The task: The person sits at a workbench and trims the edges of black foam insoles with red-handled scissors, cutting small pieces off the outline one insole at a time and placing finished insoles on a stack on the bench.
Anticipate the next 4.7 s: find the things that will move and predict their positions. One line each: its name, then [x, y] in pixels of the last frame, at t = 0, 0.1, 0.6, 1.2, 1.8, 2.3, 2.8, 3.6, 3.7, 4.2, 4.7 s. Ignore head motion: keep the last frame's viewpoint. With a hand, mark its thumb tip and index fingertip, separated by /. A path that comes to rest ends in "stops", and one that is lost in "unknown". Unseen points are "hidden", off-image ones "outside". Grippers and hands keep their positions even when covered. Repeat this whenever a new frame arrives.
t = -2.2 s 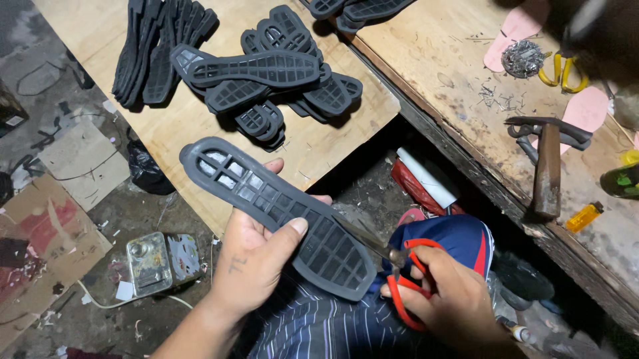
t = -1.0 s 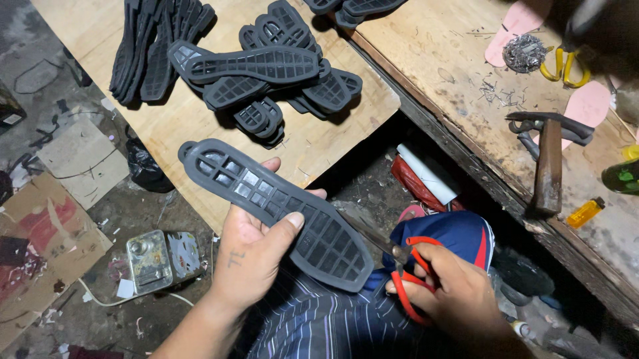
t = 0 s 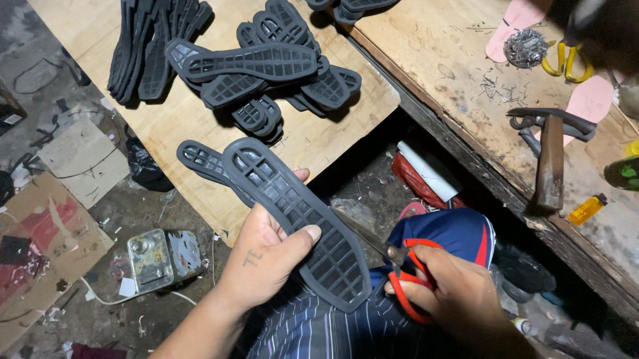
red-handled scissors: [393, 256] [392, 262] [394, 256] [382, 257] [379, 254] [381, 256] [390, 245] [369, 257] [368, 257] [375, 266] [374, 267]
black grid-patterned insole: [300, 219] [289, 225] [130, 305] [246, 226] [201, 197] stops
black grid-patterned insole: [252, 62] [252, 62] [252, 62] [252, 62] [252, 62] [248, 75] [274, 179] [310, 231] [304, 229] [301, 237] [296, 233]
left hand: [312, 232]/[305, 176] [311, 240]/[303, 180] [192, 201]/[238, 212] [257, 196]/[262, 192] [223, 134]/[193, 111] [205, 98]/[197, 60] [213, 175]/[216, 136] [258, 234]/[298, 182] [251, 235]/[290, 181] [247, 232]/[279, 185] [243, 227]/[277, 183]
right hand: [392, 291]/[410, 252] [391, 298]/[408, 251] [387, 291]/[400, 256] [372, 277]/[378, 255] [366, 276]/[374, 253] [370, 268]/[374, 249] [376, 275]/[394, 240] [352, 295]/[358, 249] [357, 308]/[370, 254] [367, 305]/[385, 259] [371, 303]/[382, 259]

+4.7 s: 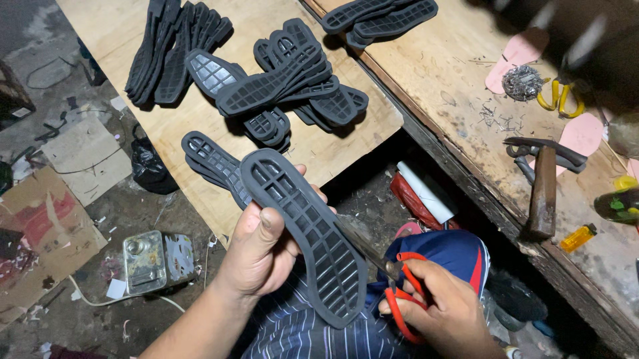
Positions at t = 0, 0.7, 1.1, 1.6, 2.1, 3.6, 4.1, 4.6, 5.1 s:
red-handled scissors: [391, 271] [388, 274] [388, 272] [387, 271] [390, 266] [398, 247] [403, 237] [412, 238] [413, 246]
black grid-patterned insole: [308, 232] [302, 236] [305, 238] [314, 237] [320, 235] [346, 238] [344, 237] [321, 261] [317, 272]
left hand: [266, 214]/[299, 173] [256, 213]/[293, 178] [262, 213]/[296, 179] [280, 224]/[307, 185] [286, 226]/[312, 183] [290, 204]/[332, 175] [297, 198]/[348, 192] [303, 193]/[349, 224] [327, 212]/[352, 246]
right hand: [387, 310]/[400, 263] [383, 311]/[394, 268] [381, 308]/[398, 273] [380, 307]/[397, 265] [383, 302]/[403, 264] [391, 276]/[415, 243] [393, 269]/[422, 233] [408, 275]/[434, 237] [422, 282]/[442, 242]

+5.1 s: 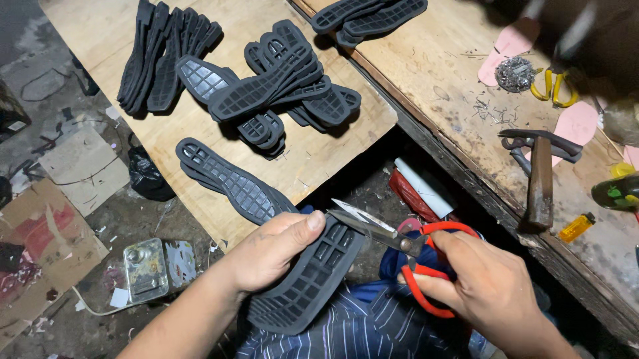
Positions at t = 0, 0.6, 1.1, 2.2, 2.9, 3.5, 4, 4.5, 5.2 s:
red-handled scissors: [407, 244] [448, 209] [402, 248] [398, 253] [396, 260] [395, 263] [391, 264] [388, 263] [392, 256]
black grid-patterned insole: [312, 274] [351, 249] [259, 233] [252, 218] [267, 212] [274, 212] [284, 218] [295, 225] [305, 231]
left hand: [317, 215]/[345, 248] [375, 303]/[362, 296] [317, 253]/[294, 203] [295, 243]/[281, 190] [291, 242]/[289, 186] [291, 241]/[299, 190] [303, 252]/[312, 197] [316, 266]/[323, 208] [335, 284]/[330, 212]
right hand: [418, 280]/[436, 240] [412, 244]/[418, 222] [385, 284]/[415, 231] [387, 291]/[411, 248] [389, 296]/[409, 257] [391, 298]/[407, 258] [387, 298]/[403, 257] [384, 297]/[401, 254] [390, 283]/[403, 253]

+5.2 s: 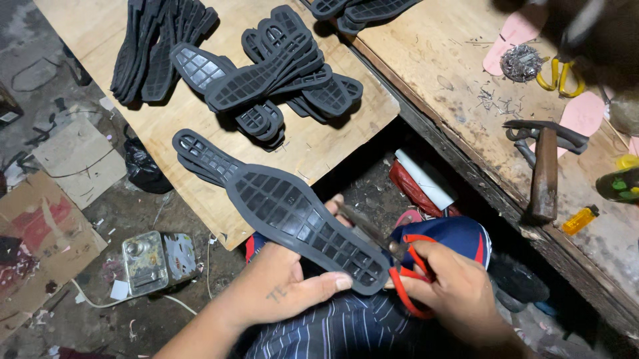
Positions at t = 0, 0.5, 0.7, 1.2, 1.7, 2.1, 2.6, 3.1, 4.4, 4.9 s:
red-handled scissors: [397, 251] [388, 252] [381, 249] [370, 244] [372, 244] [373, 245] [374, 243] [381, 241] [393, 239] [394, 237]
black grid-patterned insole: [308, 225] [268, 193] [264, 186] [293, 207] [294, 208] [296, 211] [306, 215] [315, 222] [332, 230] [337, 235]
left hand: [340, 282]/[334, 206] [282, 196]/[290, 178] [281, 200]/[289, 178] [308, 211]/[322, 189] [312, 217]/[327, 196] [314, 221]/[328, 197] [289, 213]/[315, 189] [306, 219]/[331, 206] [329, 234]/[356, 229] [336, 244]/[366, 242]
right hand: [396, 279]/[409, 248] [379, 290]/[396, 248] [369, 287]/[390, 247] [358, 275]/[382, 241] [357, 278]/[387, 250] [359, 278]/[390, 250] [365, 276]/[393, 248] [370, 274]/[398, 244] [379, 272]/[407, 243] [384, 269]/[411, 236]

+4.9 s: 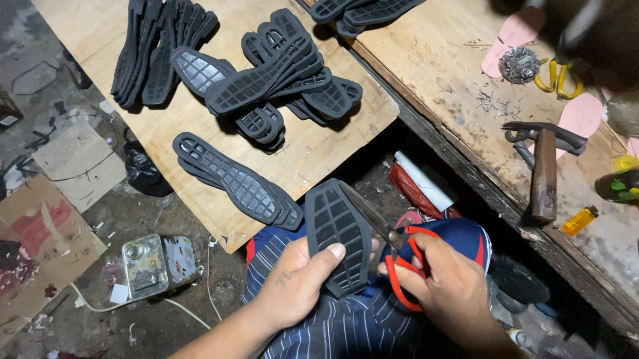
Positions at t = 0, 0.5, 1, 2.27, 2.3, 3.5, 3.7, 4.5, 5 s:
red-handled scissors: [395, 240] [425, 235] [414, 241] [468, 213] [464, 216] [410, 255] [404, 251] [406, 253] [408, 229]
black grid-patterned insole: [339, 239] [325, 233] [320, 250] [388, 242] [384, 244] [273, 218] [284, 223] [291, 227] [306, 229]
left hand: [338, 249]/[368, 246] [328, 234]/[328, 210] [322, 249]/[327, 217] [375, 294]/[381, 283] [379, 293]/[392, 281] [301, 229]/[307, 190] [309, 235]/[314, 197] [322, 243]/[315, 184] [297, 209]/[298, 165]
right hand: [385, 272]/[412, 239] [407, 262]/[437, 232] [416, 275]/[434, 238] [425, 262]/[422, 229] [423, 264]/[423, 229] [408, 293]/[426, 248] [401, 287]/[425, 246] [406, 288]/[424, 250] [378, 283]/[380, 247]

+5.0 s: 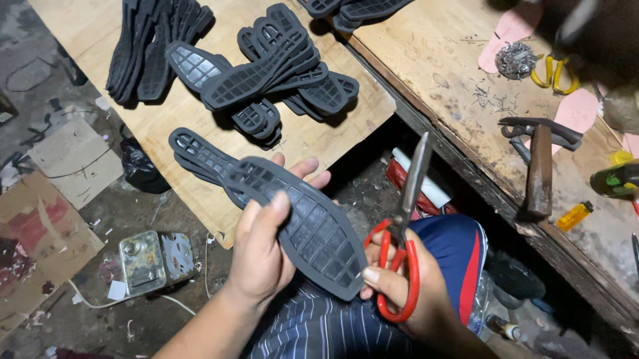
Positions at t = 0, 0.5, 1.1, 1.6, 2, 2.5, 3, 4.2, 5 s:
red-handled scissors: [400, 221] [371, 247] [367, 249] [364, 248] [366, 250] [371, 250] [371, 251] [376, 243] [376, 256]
black grid-patterned insole: [298, 221] [276, 210] [245, 203] [246, 204] [251, 206] [271, 210] [277, 211] [315, 227] [261, 253]
left hand: [287, 200]/[289, 157] [239, 184]/[271, 145] [201, 191]/[224, 146] [206, 191]/[229, 149] [212, 187]/[239, 148] [259, 201]/[272, 156] [271, 205]/[278, 159] [327, 242]/[337, 204] [232, 179]/[282, 204]
right hand: [370, 275]/[373, 240] [359, 278]/[362, 242] [357, 286]/[380, 250] [359, 287]/[380, 249] [358, 288]/[379, 250] [362, 287]/[381, 250] [365, 289]/[385, 250] [367, 279]/[387, 243] [377, 287]/[379, 262]

